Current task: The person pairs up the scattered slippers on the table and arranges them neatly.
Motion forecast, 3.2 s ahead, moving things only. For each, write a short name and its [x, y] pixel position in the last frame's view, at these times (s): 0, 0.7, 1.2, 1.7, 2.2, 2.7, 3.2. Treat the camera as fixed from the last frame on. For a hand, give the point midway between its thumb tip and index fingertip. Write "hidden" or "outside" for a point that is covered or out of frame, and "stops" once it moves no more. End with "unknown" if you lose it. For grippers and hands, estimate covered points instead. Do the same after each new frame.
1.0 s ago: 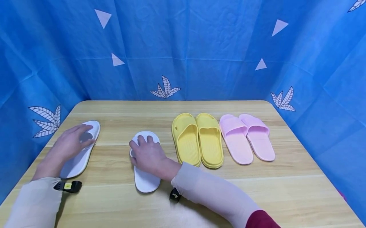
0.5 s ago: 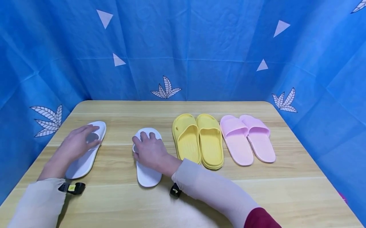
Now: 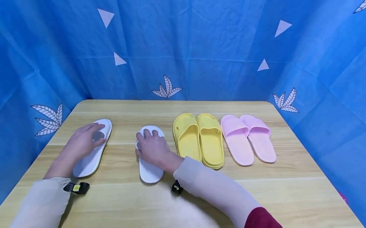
white slipper: [93, 149] [105, 149] [112, 149] [119, 147] [123, 146] [127, 145] [132, 144]
white slipper: [150, 155] [153, 150] [155, 149] [156, 148] [156, 146] [158, 144] [159, 141]
left hand: [101, 133] [114, 134] [121, 133] [128, 133] [132, 132] [136, 131] [141, 130]
right hand: [136, 143] [139, 139] [140, 138] [141, 136] [142, 134] [144, 132] [146, 129]

